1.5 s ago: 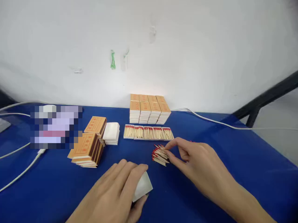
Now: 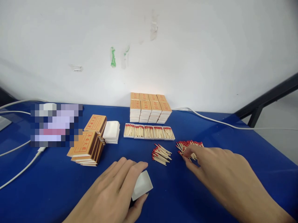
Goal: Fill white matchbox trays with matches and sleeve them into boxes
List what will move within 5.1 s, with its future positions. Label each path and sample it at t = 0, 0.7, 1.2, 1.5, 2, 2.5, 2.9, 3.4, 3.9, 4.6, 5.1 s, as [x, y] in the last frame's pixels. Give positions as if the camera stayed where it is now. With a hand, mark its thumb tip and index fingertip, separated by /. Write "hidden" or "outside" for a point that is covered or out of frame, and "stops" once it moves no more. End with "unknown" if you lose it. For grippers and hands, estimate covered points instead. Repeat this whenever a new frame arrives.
white matchbox tray: [142, 185] [141, 185] [142, 185] [141, 185] [141, 185] [141, 185] [143, 182] [143, 182] [146, 183] stops
bunch of red-tipped matches: [162, 155] [162, 155] [160, 155] [161, 153] [162, 153] [162, 154] [161, 156] [158, 165] [159, 167] [158, 168] [151, 180]
left hand: [139, 183]/[148, 167] [136, 186]/[147, 168] [137, 183]/[147, 167] [137, 183]/[146, 166] [136, 184]/[145, 165] [138, 183]/[146, 166] [137, 183]/[149, 170] [135, 185]/[150, 170] [139, 187]/[149, 171] [137, 188]/[146, 164] [136, 189]/[145, 164]
right hand: [188, 155]/[189, 158] [166, 151]/[167, 157] [164, 148]/[166, 149] [159, 155]/[163, 149] [158, 155]/[165, 144] [159, 157]/[162, 152] [157, 159]/[160, 154] [157, 160]/[159, 162] [160, 157]/[162, 164] [161, 158]/[160, 162] [146, 185]/[145, 186]

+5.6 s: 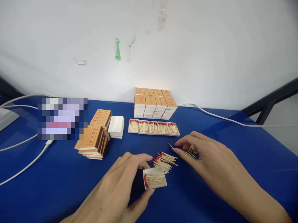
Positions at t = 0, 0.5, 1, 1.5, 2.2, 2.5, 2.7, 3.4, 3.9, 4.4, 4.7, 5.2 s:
white matchbox tray: [155, 178] [154, 175] [152, 171] [154, 182] [153, 181] [154, 181] [153, 181] [153, 180] [154, 181] [153, 180] [153, 181] [152, 177]
bunch of red-tipped matches: [165, 162] [165, 161] [166, 160] [165, 159] [154, 179] [153, 180] [152, 180] [152, 180] [152, 181] [153, 180] [152, 181] [151, 178]
left hand: [145, 181]/[152, 162] [142, 178]/[150, 155] [140, 176]/[150, 155] [140, 187]/[155, 164] [143, 187]/[153, 160] [143, 187]/[154, 161] [143, 186]/[155, 161] [144, 184]/[152, 156] [143, 187]/[155, 160] [143, 185]/[154, 157] [142, 186]/[155, 158] [141, 180]/[155, 156]
right hand: [175, 147]/[177, 149] [172, 149]/[171, 155] [162, 162]/[167, 156] [167, 154]/[169, 160] [167, 182]/[156, 183] [160, 181]/[155, 181] [157, 182]/[157, 187] [159, 181]/[160, 188] [155, 177]/[160, 182] [160, 173]/[160, 175] [166, 155]/[167, 156] [163, 157]/[166, 163]

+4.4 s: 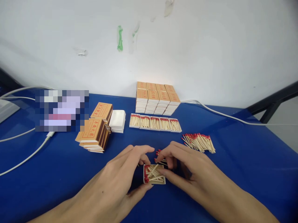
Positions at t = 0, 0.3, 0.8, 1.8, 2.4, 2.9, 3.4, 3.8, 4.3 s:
white matchbox tray: [154, 174] [154, 174] [153, 171] [153, 172] [154, 171] [156, 171] [161, 180] [158, 183] [153, 171]
bunch of red-tipped matches: [154, 173] [154, 174] [152, 171] [152, 171] [154, 171] [156, 171] [161, 179] [158, 183] [152, 171]
left hand: [144, 178]/[156, 151] [143, 179]/[157, 152] [142, 173]/[157, 150] [143, 174]/[154, 149] [145, 173]/[153, 149] [144, 171]/[146, 147] [142, 181]/[162, 160] [142, 186]/[166, 166] [143, 175]/[155, 148]
right hand: [161, 167]/[161, 169] [168, 149]/[168, 151] [165, 152]/[167, 158] [161, 171]/[153, 174] [170, 161]/[165, 161] [164, 161]/[157, 157] [165, 160]/[156, 154] [168, 152]/[167, 155] [170, 149]/[170, 151]

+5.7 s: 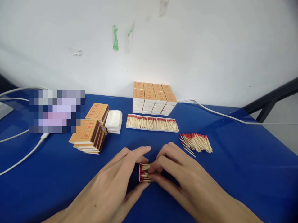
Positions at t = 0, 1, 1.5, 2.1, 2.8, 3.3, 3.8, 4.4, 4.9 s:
white matchbox tray: [149, 173] [149, 171] [149, 163] [148, 166] [146, 171] [148, 171] [148, 170] stops
bunch of red-tipped matches: [147, 173] [149, 171] [149, 163] [148, 166] [146, 171] [148, 171] [148, 170] stops
a few red-tipped matches: hidden hidden hidden hidden [188, 147] [185, 143] [183, 143] [167, 165] [157, 166]
left hand: [140, 178]/[149, 151] [134, 177]/[147, 145] [142, 167]/[144, 137] [133, 168]/[140, 143] [130, 169]/[143, 145] [131, 184]/[151, 153] [141, 176]/[153, 155] [140, 175]/[150, 151] [137, 175]/[147, 150]
right hand: [153, 172]/[151, 177] [158, 178]/[146, 162] [152, 182]/[146, 150] [154, 178]/[146, 155] [147, 184]/[144, 162] [189, 140]/[189, 143] [189, 141]/[191, 150] [171, 164]/[169, 166] [176, 177]/[159, 174]

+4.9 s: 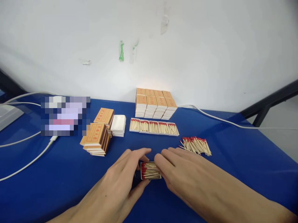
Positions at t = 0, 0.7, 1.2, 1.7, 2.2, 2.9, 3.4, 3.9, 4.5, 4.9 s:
a few red-tipped matches: [161, 166] [146, 168] [152, 162] [153, 163] [152, 163] [153, 162] [154, 162] hidden hidden hidden
left hand: [141, 176]/[151, 152] [140, 168]/[145, 166] [140, 171]/[149, 170] [144, 174]/[148, 161] [144, 173]/[148, 168] [144, 175]/[146, 168] [145, 173]/[146, 163] [139, 170]/[148, 152] [130, 161]/[143, 147] [132, 161]/[143, 150]
right hand: [178, 178]/[162, 176] [155, 167]/[149, 172] [159, 159]/[153, 161] [159, 165]/[152, 168] [156, 164]/[149, 167] [158, 164]/[152, 167] [160, 163]/[155, 166] [160, 164]/[156, 167] [156, 186]/[147, 163] [154, 183]/[146, 161]

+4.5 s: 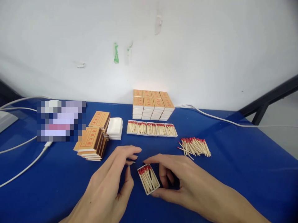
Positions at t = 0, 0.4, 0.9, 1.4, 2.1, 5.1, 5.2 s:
white matchbox tray: [149, 179] [148, 174] [139, 155] [131, 143] stops
bunch of red-tipped matches: [149, 179] [148, 174] [139, 155] [131, 143] stops
left hand: [127, 166]/[140, 150] [128, 166]/[140, 154] [141, 195]/[143, 211] [141, 194]/[140, 217] [143, 195]/outside unknown
right hand: [155, 191]/[145, 167] [152, 188]/[144, 165] [140, 166]/[136, 146] [131, 152]/[132, 137] [116, 142]/[115, 133] [185, 156]/[187, 163] [182, 155]/[185, 160]

